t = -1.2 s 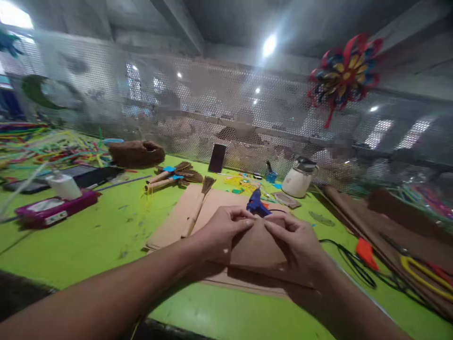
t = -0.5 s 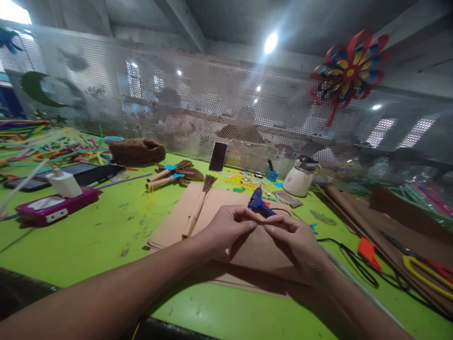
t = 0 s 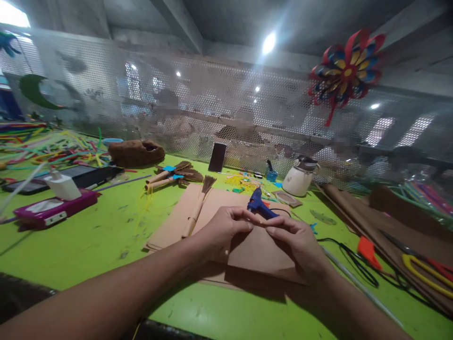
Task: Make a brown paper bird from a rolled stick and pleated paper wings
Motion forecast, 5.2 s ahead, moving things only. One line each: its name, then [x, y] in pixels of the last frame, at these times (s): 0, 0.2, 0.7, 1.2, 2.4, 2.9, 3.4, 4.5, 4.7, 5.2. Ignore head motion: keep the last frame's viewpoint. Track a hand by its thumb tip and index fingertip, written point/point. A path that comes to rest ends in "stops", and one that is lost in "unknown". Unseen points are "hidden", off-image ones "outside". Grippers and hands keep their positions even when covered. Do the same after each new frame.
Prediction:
small brown paper sheet: [261, 249] [260, 250] [261, 254] [263, 248] [262, 252] [262, 252] [260, 264] [275, 246] [266, 243] [259, 234]
left hand: [258, 227]/[259, 222] [259, 219]/[263, 224] [265, 230]/[262, 242] [262, 229]/[260, 242] [261, 231]/[259, 242] [263, 228]/[258, 238] [264, 240]/[255, 249] [256, 234]/[253, 243] [258, 227]/[254, 238] [252, 225]/[258, 232]

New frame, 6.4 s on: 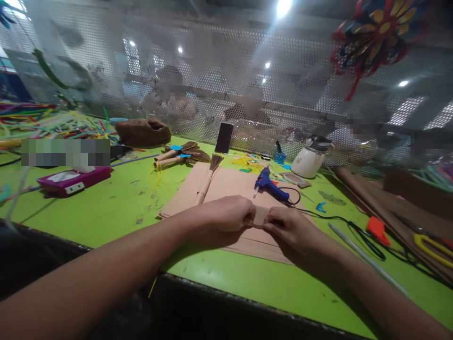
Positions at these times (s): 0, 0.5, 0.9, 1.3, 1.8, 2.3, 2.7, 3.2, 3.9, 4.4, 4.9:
small brown paper sheet: [260, 216] [257, 216] [256, 216] [257, 216] [257, 216] [259, 218] [259, 219] [256, 220] [257, 219] [270, 239] [257, 237]
left hand: [251, 225]/[249, 229] [242, 220]/[240, 226] stops
right hand: [267, 225]/[271, 234] [268, 223]/[271, 231] [266, 225]/[270, 231] [268, 227]/[272, 230] [268, 227]/[271, 229] [268, 226]/[268, 226] [268, 233]/[257, 233] [284, 239]/[271, 238] [268, 235]/[269, 240] [288, 225]/[287, 232] [270, 226]/[265, 233]

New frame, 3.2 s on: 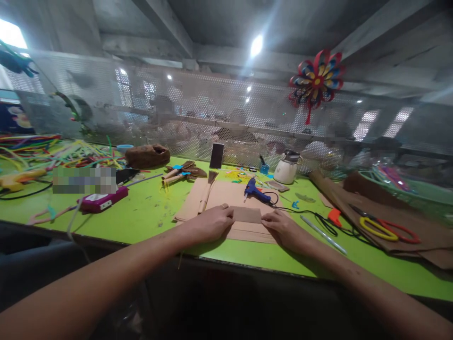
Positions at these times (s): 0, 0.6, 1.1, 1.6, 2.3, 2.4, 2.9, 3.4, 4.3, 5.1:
small brown paper sheet: [246, 215] [248, 215] [256, 223] [249, 229] [249, 227] [249, 227] [250, 228] [249, 226] [246, 222] [245, 222]
left hand: [232, 224]/[231, 230] [237, 224]/[235, 224] [245, 209]/[248, 213] unknown
right hand: [267, 227]/[259, 228] [257, 227]/[259, 231] [265, 212]/[266, 218] [257, 220]/[255, 225] [258, 231]/[263, 230] [259, 233]/[263, 230] [264, 226]/[265, 227] [263, 223]/[263, 226] [250, 214]/[258, 221] [251, 216]/[255, 220]

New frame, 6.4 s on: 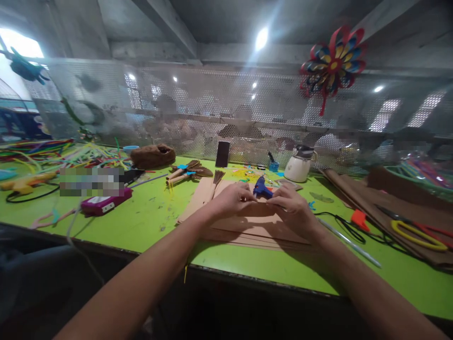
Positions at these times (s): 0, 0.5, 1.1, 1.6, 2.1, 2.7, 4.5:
small brown paper sheet: [260, 210] [258, 214] [257, 219] [259, 222] [259, 220] [258, 221] [253, 221]
left hand: [256, 203]/[259, 203] [251, 218]/[251, 225] [251, 223]/[250, 225] [248, 224]/[248, 226] [252, 224]/[252, 225] [253, 231]/[261, 231] [240, 228]/[239, 227]
right hand: [272, 202]/[266, 205] [266, 222]/[264, 228] [269, 227]/[273, 234] [267, 229]/[271, 230] [267, 227]/[271, 230] [265, 228]/[258, 231] [269, 235]/[274, 238]

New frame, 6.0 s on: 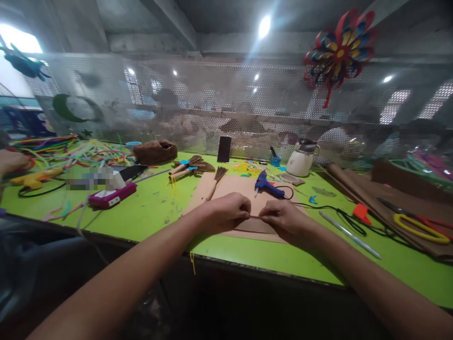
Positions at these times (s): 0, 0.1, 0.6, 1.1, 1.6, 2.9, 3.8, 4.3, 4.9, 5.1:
small brown paper sheet: [254, 225] [254, 225] [254, 225] [253, 227] [260, 222] [259, 223] [258, 221] [261, 217] [259, 215] [267, 208]
left hand: [247, 217]/[248, 218] [247, 217]/[248, 218] [240, 220]/[241, 220] [241, 222]/[241, 224] [258, 211]/[250, 220] [258, 219]/[255, 220] [255, 216]/[252, 218] [243, 210]/[246, 212] [250, 207]/[249, 212] [257, 205]/[257, 210]
right hand: [262, 220]/[261, 224] [263, 219]/[264, 223] [269, 223]/[268, 224] [266, 225]/[269, 229] [271, 222]/[268, 226] [262, 218]/[267, 226] [267, 216]/[273, 222] [271, 210]/[276, 217] [277, 201]/[269, 202] [281, 204]/[271, 192]

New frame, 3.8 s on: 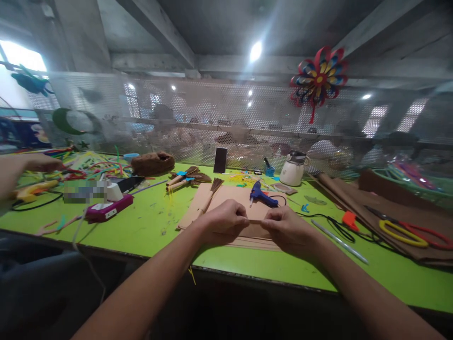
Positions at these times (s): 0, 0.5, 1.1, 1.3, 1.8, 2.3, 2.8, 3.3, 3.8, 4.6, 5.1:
small brown paper sheet: [255, 230] [257, 226] [255, 223] [262, 217] [267, 225] [251, 227] [254, 231] stops
left hand: [252, 224]/[248, 227] [240, 219]/[243, 221] [246, 217]/[246, 221] [253, 214]/[253, 219] [255, 204]/[258, 210] [246, 219]/[240, 225] [247, 223]/[250, 227] [247, 223]/[248, 227] [251, 225]/[250, 227] [244, 228]/[241, 230] [242, 232]/[239, 231]
right hand: [263, 224]/[269, 230] [267, 219]/[271, 225] [272, 210]/[265, 211] [275, 212]/[265, 201] [266, 215]/[262, 221] [257, 226]/[258, 231] [257, 225]/[258, 232] [258, 225]/[258, 231] [258, 224]/[260, 232] [267, 229]/[269, 235] [265, 237]/[268, 238]

